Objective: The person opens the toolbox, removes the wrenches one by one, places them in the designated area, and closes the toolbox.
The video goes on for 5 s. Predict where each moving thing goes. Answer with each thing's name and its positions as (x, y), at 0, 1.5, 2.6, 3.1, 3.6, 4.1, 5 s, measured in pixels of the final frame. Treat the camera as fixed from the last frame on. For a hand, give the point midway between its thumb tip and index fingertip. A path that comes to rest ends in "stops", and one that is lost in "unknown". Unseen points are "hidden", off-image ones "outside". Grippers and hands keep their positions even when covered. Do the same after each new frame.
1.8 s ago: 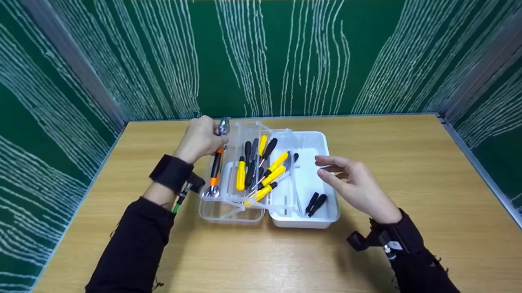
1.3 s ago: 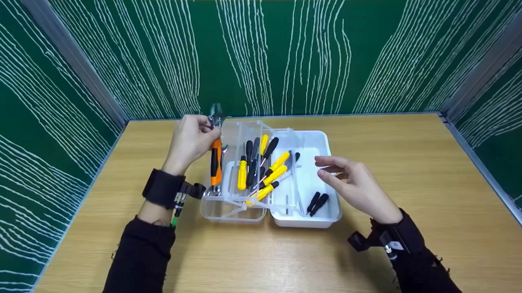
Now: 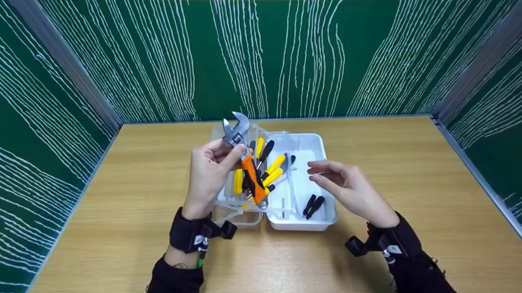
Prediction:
adjustable wrench with orange and black handle: (248, 163) (289, 178) (298, 168) (323, 159) (341, 160) (355, 167) (367, 181)
left hand: (254, 143) (294, 160) (289, 157) (277, 151) (263, 147) (254, 144) (241, 140)
right hand: (319, 171) (300, 196) (310, 186) (334, 175) (351, 173) (364, 176) (376, 186)

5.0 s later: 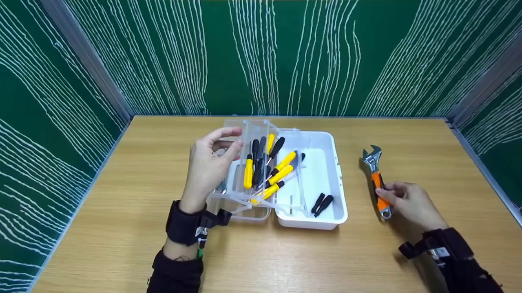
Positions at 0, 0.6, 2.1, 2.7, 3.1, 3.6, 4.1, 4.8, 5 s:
left hand: (253, 135) (253, 135) (252, 136) (250, 137) (249, 137) (250, 139) (252, 142) (262, 150) (254, 146)
right hand: (386, 188) (391, 191) (395, 195) (392, 195) (391, 188) (376, 165) (352, 143) (343, 146) (338, 150)

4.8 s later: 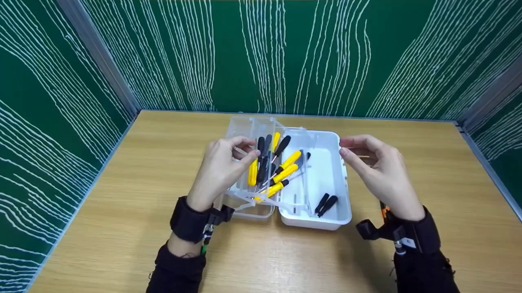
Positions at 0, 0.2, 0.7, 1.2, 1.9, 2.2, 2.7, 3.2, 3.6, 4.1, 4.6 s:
silver double open-ended wrench: (229, 176) (229, 176) (229, 176) (229, 176) hidden hidden hidden hidden (243, 163) stops
left hand: (268, 147) (260, 143) (250, 145) (249, 140) (252, 134) (252, 132) (253, 137) (251, 140) (252, 139) (252, 144) (250, 144)
right hand: (350, 146) (345, 150) (332, 158) (313, 168) (305, 173) stops

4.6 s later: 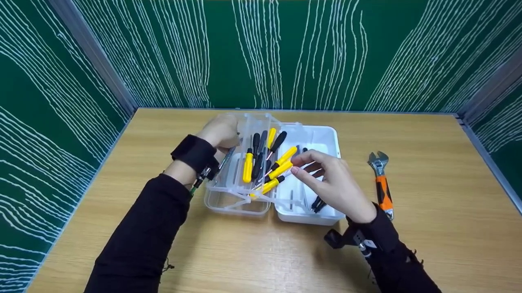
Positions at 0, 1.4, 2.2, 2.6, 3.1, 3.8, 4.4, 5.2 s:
silver double open-ended wrench: (224, 161) (245, 151) (262, 163) (267, 163) (270, 162) (300, 153) (323, 155) (356, 158)
left hand: (245, 140) (259, 120) (270, 136) (273, 137) (276, 138) (269, 140) (267, 143) (266, 145)
right hand: (302, 167) (277, 163) (273, 171) (277, 171) (281, 170) (309, 161) (332, 162) (365, 164)

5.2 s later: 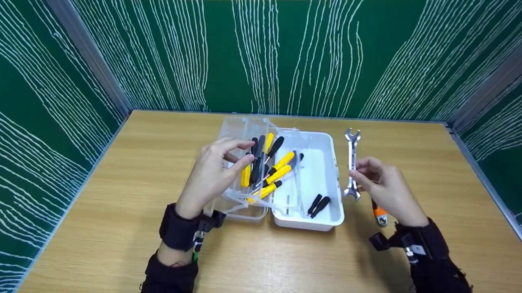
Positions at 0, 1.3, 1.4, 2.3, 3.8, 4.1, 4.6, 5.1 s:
silver double open-ended wrench: (352, 164) (386, 177) (388, 178) (401, 185) (394, 193) (393, 194) (391, 193) (393, 199)
left hand: (264, 150) (264, 154) (266, 156) (305, 181) (337, 220) (335, 218) (323, 203) (301, 179)
right hand: (360, 170) (393, 179) (395, 180) (409, 188) (405, 195) (405, 196) (402, 188) (384, 180)

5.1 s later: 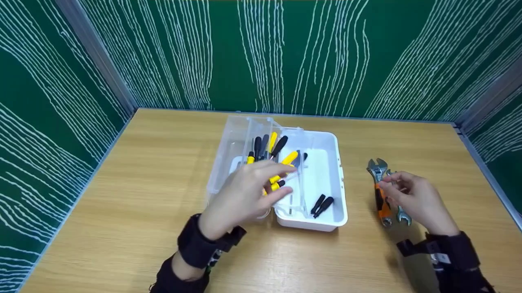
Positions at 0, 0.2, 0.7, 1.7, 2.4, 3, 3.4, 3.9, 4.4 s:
left hand: (305, 180) (291, 169) (257, 153) (213, 175) (222, 189) (226, 193) (224, 187) (223, 177) (230, 172)
right hand: (389, 181) (377, 177) (351, 169) stops

